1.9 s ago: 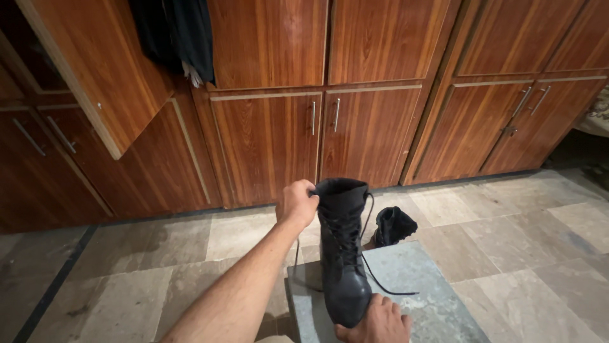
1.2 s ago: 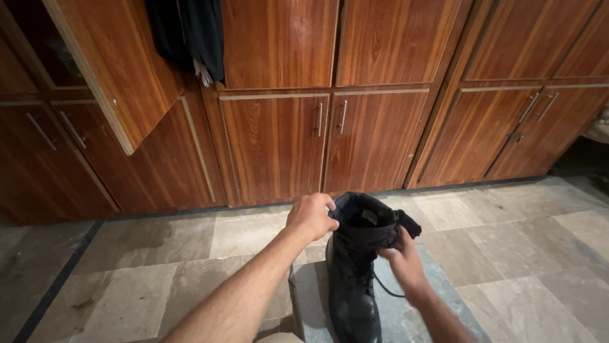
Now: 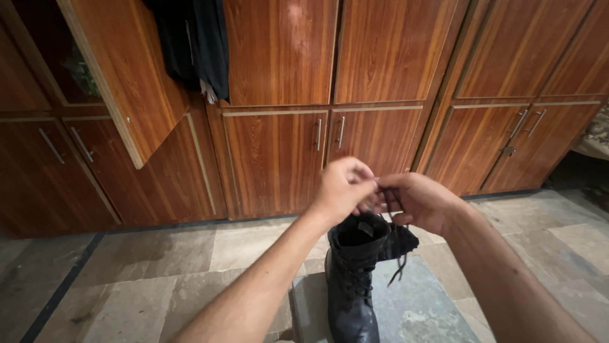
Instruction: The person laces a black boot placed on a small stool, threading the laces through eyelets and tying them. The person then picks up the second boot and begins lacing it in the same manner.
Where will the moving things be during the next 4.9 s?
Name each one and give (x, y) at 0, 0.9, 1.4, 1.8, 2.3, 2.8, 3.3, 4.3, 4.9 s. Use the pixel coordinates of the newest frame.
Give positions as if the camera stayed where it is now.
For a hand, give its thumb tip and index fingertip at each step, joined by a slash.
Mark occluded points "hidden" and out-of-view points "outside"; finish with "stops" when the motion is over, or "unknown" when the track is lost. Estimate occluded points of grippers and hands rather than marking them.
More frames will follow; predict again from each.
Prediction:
laced black boot: (354, 273) (354, 273) (354, 273) (352, 272) (350, 273) (354, 269) (353, 258) (306, 193) (295, 206)
left hand: (372, 183)/(372, 178) (367, 210)/(367, 216) (355, 209)/(354, 203) (332, 229)/(318, 224) (335, 240)/(329, 234) (334, 262)/(331, 236) (334, 272)/(333, 240) (302, 237)/(289, 210) (293, 238)/(283, 222)
right hand: (376, 180)/(374, 192) (438, 141)/(431, 153) (371, 200)/(371, 209) (360, 184)/(358, 204) (353, 219)/(358, 214) (366, 270)/(381, 252) (340, 277)/(371, 262) (299, 211)/(317, 202) (294, 215)/(309, 213)

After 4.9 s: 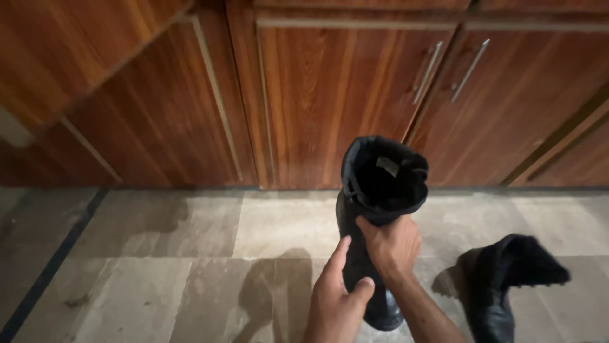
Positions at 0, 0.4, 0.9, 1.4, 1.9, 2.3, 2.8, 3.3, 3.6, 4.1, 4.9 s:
laced black boot: (378, 219) (367, 209) (352, 219) (349, 227) (351, 223) (345, 219) (333, 198) hidden hidden hidden hidden
unlaced black boot: (502, 281) (502, 281) (502, 281) (502, 281) (502, 281) (502, 281) (502, 281) (502, 281) (502, 281) (502, 281) (492, 271)
left hand: (367, 280)/(346, 236) (368, 272)/(344, 235) (326, 228)/(304, 215) (284, 210)/(289, 203) (250, 208)/(289, 192) (250, 212)/(287, 194) (252, 214)/(291, 195) (280, 214)/(318, 197) (311, 209)/(347, 199) (374, 216)/(409, 214) (385, 217)/(416, 218)
right hand: (360, 218)/(384, 215) (353, 213)/(372, 209) (336, 224)/(351, 221) (334, 230)/(353, 222) (338, 224)/(357, 215) (334, 222)/(355, 215) (323, 207)/(347, 198) (349, 213)/(374, 194) (409, 216)/(432, 203) (472, 228)/(497, 212) (492, 239)/(500, 251)

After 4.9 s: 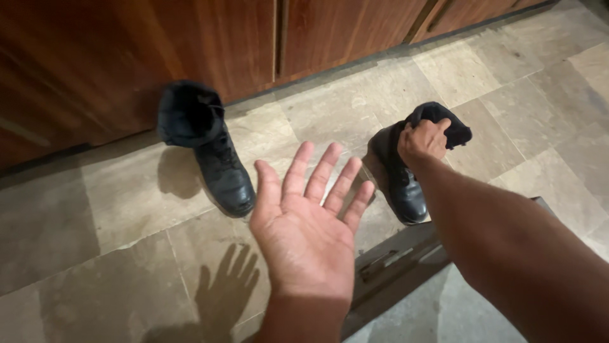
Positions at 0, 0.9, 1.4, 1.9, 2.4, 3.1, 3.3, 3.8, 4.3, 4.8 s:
unlaced black boot: (411, 160) (500, 248) hidden outside outside outside outside outside outside outside
right hand: (407, 124)/(416, 134) (492, 90)/(505, 108) outside outside outside outside outside outside outside outside

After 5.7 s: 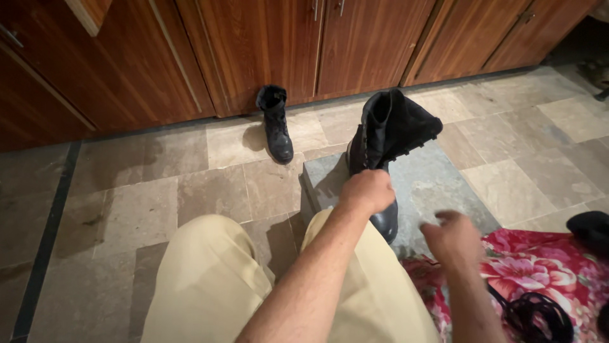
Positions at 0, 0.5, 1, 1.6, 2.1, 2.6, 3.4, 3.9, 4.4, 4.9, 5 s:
loose black bootlace: (533, 317) (536, 320) (430, 185) (427, 138) (411, 144) (377, 143) (395, 136) (391, 140) (399, 142) (414, 156) (422, 166)
left hand: (388, 190)/(387, 189) (419, 219)/(423, 213) (426, 192)/(425, 197) (412, 165)/(411, 170) (414, 171)/(411, 172) (345, 153)/(353, 151) (414, 160)/(408, 189) (377, 151)/(383, 154) (364, 154)/(368, 154) (415, 172)/(423, 169) (420, 187)/(426, 189)
right hand: (424, 226)/(440, 215) (449, 273)/(456, 270) (444, 198)/(446, 202) (443, 162)/(442, 164) (427, 177)/(430, 162) (410, 181)/(411, 183) (431, 177)/(437, 179) (419, 193)/(425, 192) (437, 198)/(442, 199) (433, 190)/(434, 191) (433, 188)/(434, 190)

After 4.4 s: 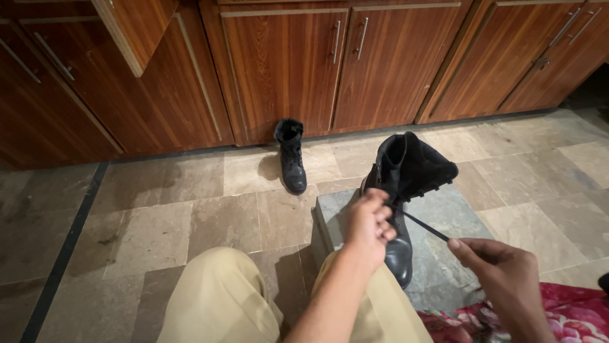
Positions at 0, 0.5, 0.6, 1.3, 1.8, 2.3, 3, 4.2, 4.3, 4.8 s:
loose black bootlace: (419, 222) (432, 245) (437, 253) (411, 208) (432, 228) (427, 216) (434, 267) (437, 264) (446, 260) (428, 276)
left hand: (379, 196)/(383, 197) (431, 220)/(440, 217) (437, 234)/(442, 236) (361, 186)/(360, 196) (435, 218)/(441, 220) (415, 206)/(414, 218) (457, 253)/(447, 266) (454, 235)/(446, 233) (447, 223)/(439, 231) (444, 207)/(420, 204)
right hand: (454, 247)/(460, 248) (450, 240)/(451, 239) (449, 237)/(451, 239) (494, 247)/(493, 250) (456, 239)/(452, 231) (481, 245)/(479, 241) (457, 276)/(446, 244) (462, 253)/(459, 243) (481, 256)/(481, 245) (425, 257)/(424, 243)

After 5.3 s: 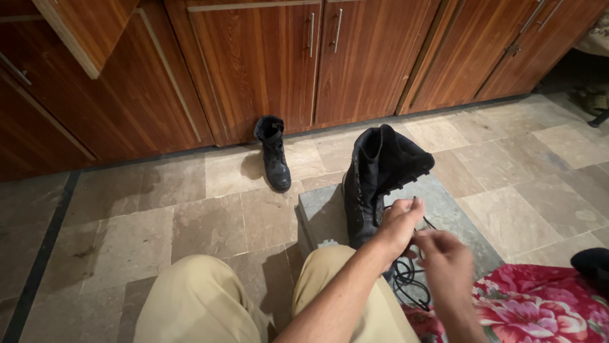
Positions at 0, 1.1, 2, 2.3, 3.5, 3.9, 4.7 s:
loose black bootlace: (409, 267) (412, 267) (421, 251) (421, 250) (427, 244) stops
left hand: (420, 203)/(417, 207) (408, 233)/(408, 231) (369, 223)/(371, 218) (368, 221)/(367, 213) (379, 229)/(371, 219) (378, 247)/(369, 246) (394, 254)/(388, 253)
right hand: (422, 236)/(418, 235) (420, 231)/(414, 228) (390, 227)/(383, 218) (387, 226)/(381, 220) (383, 229)/(387, 222) (382, 227)/(380, 242) (403, 246)/(389, 257)

